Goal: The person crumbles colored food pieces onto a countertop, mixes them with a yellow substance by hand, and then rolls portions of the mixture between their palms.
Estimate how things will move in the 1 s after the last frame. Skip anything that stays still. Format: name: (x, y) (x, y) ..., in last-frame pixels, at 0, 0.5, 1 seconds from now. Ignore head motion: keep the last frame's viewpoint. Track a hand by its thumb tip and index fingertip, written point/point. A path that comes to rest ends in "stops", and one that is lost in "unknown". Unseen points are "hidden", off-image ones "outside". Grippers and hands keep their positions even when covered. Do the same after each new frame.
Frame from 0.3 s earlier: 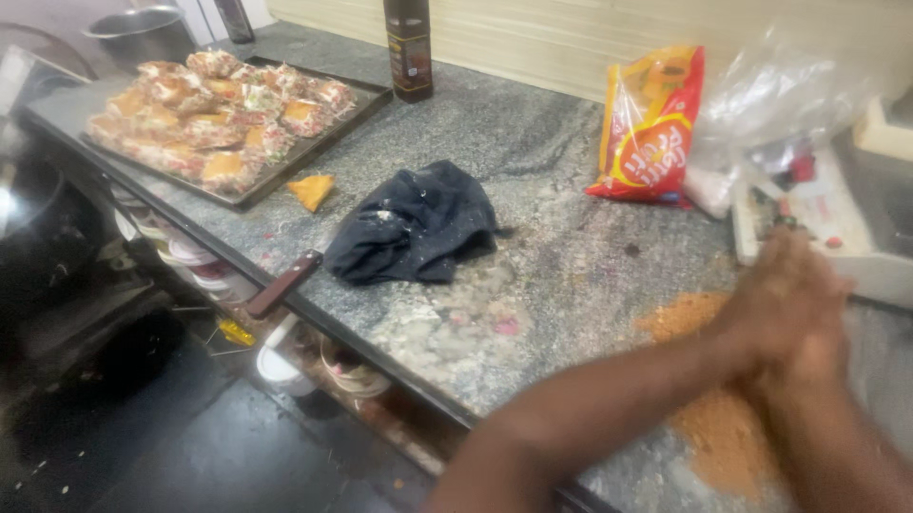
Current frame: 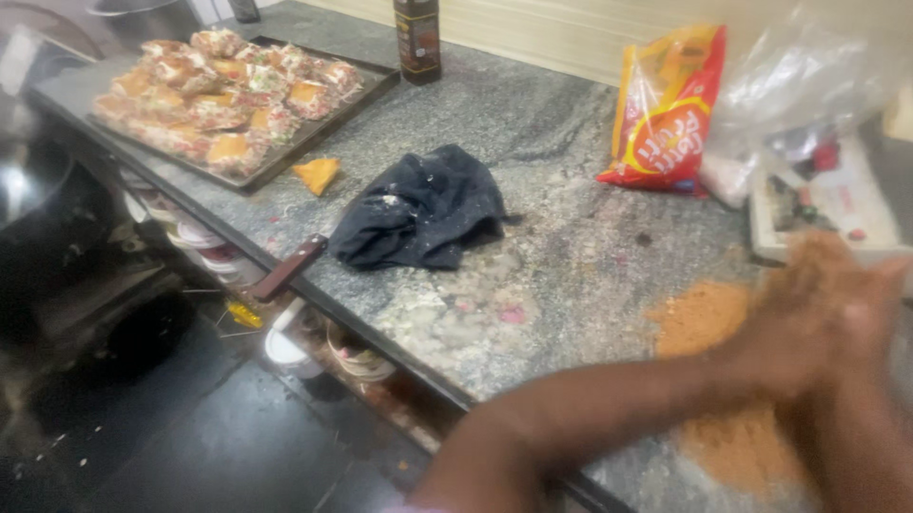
left hand: (852, 306)/(840, 250) (831, 284)/(840, 238) (852, 251)/(813, 205)
right hand: (835, 266)/(819, 247) (859, 283)/(812, 255) outside/(830, 224)

